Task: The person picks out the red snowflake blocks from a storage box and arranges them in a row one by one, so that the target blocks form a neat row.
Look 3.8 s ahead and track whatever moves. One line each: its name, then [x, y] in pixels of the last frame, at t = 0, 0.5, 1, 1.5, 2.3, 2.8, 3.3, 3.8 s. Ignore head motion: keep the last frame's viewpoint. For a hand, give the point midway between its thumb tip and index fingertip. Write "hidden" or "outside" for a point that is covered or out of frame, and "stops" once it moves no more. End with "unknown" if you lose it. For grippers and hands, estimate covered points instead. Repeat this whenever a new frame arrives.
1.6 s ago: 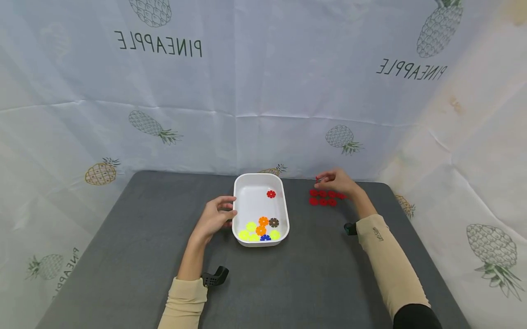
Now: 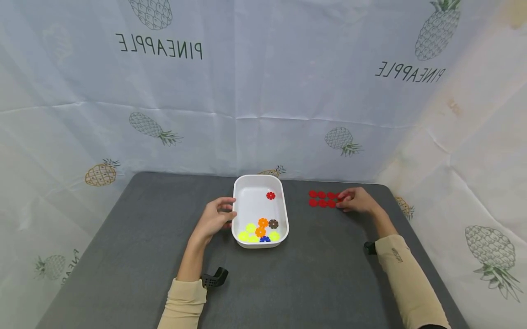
red snowflake block: [270, 196] [270, 196] [270, 196] [270, 196] [270, 196] [270, 196] [247, 195] [245, 193]
right hand: [340, 204] [303, 185] [256, 178] [247, 179] [249, 183] [247, 186] [239, 189] [246, 195]

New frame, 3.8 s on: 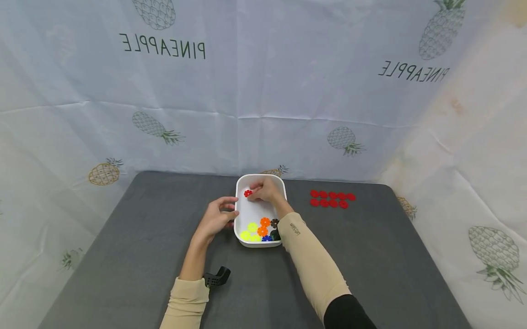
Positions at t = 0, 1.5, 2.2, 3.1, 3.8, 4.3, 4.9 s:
red snowflake block: [248, 193] [244, 194] [246, 179] [334, 183] [354, 205] stops
right hand: [248, 195] [243, 197] [245, 182] [334, 187] [357, 206] [360, 202] [355, 198]

